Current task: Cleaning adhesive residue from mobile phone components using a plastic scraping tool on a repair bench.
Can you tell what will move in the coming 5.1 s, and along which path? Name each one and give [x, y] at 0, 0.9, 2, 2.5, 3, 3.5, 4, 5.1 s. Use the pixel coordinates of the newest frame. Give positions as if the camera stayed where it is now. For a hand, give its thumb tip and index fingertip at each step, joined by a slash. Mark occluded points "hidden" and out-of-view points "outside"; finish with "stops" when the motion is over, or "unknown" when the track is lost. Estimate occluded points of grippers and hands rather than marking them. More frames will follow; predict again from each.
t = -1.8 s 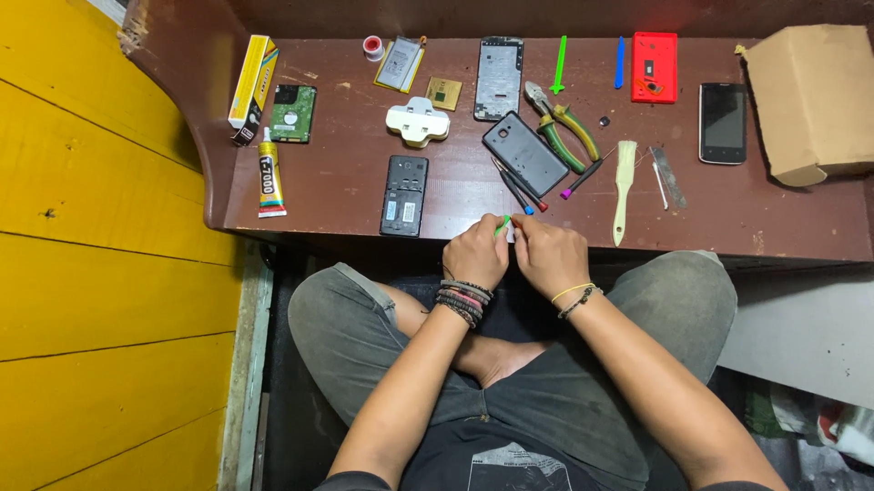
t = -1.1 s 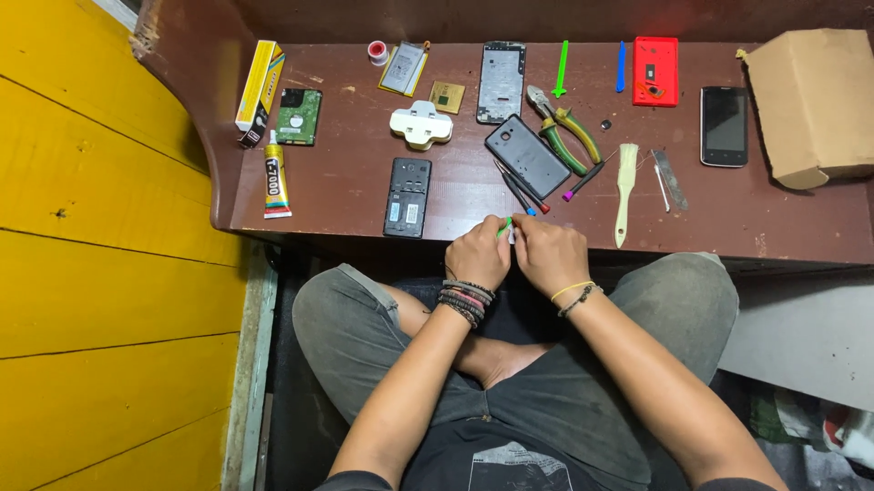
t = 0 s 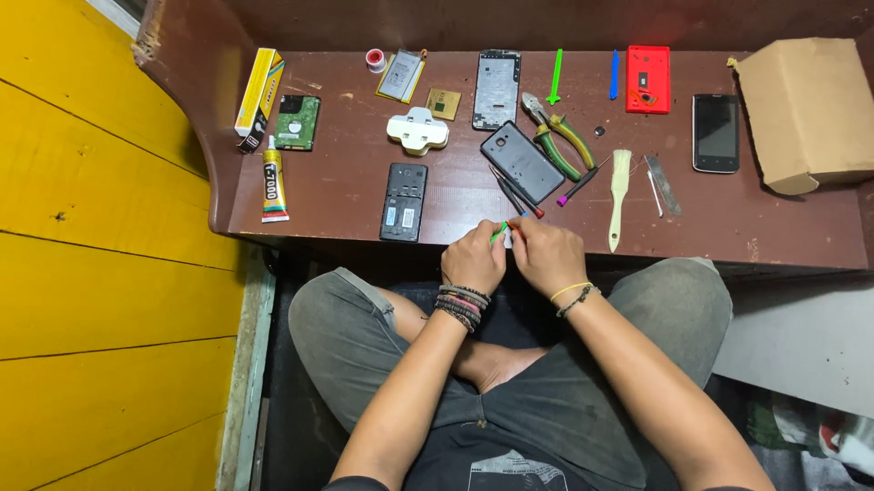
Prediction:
green plastic pry tool: [497, 233] [486, 237] [517, 243] [510, 245] [487, 240] [489, 240] [493, 240] [500, 236]
orange plastic scraping tool: [515, 228] [537, 214] [544, 221] [582, 200] [582, 196] [513, 232] [513, 234] hidden
left hand: [498, 237]/[495, 232] [494, 232]/[498, 225] [513, 245]/[517, 237] [504, 247]/[512, 241] [493, 236]/[493, 233] [493, 240]/[489, 241] [497, 240]/[492, 242] [502, 238]/[497, 239]
right hand: [518, 236]/[515, 225] [538, 220]/[537, 210] [527, 226]/[522, 229] [565, 196]/[560, 199] [565, 199]/[582, 184] [524, 243]/[517, 231] [517, 241]/[515, 231] [521, 244]/[521, 236]

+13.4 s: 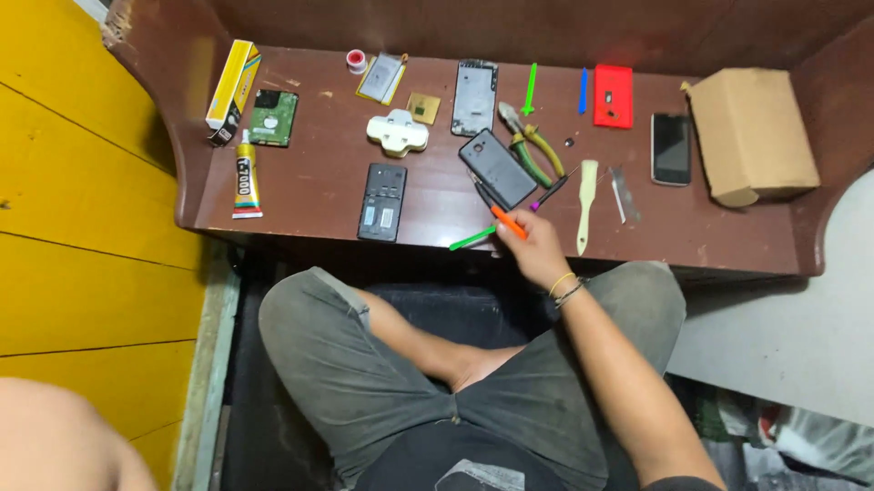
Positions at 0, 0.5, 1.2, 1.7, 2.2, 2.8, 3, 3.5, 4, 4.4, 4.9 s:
green plastic pry tool: [472, 239] [472, 239] [472, 239] [487, 223] [471, 196] stops
orange plastic scraping tool: [508, 222] [504, 224] [510, 221] [516, 192] [511, 181] [486, 201] [489, 195] [485, 192] [489, 187] stops
right hand: [498, 228]/[498, 229] [496, 227]/[494, 230] [499, 227]/[497, 228] [509, 205]/[515, 204] [513, 192]/[508, 194] [493, 208]/[491, 200] [496, 204]/[494, 197] stops

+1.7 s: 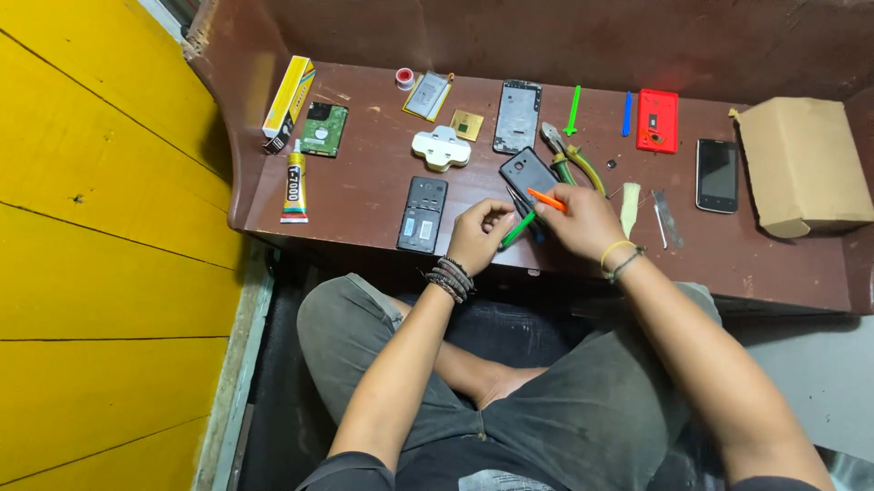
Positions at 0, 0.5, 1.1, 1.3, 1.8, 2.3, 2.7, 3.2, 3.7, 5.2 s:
green plastic pry tool: [518, 229] [503, 201] stops
orange plastic scraping tool: [548, 200] [544, 190] [518, 208] [521, 202] [517, 199] [521, 194] [519, 198] [524, 195] [515, 206] [517, 204]
left hand: [513, 219]/[513, 211] [500, 209]/[506, 196] stops
right hand: [541, 213]/[546, 213] [545, 200]/[540, 202] [524, 215]/[522, 208] stops

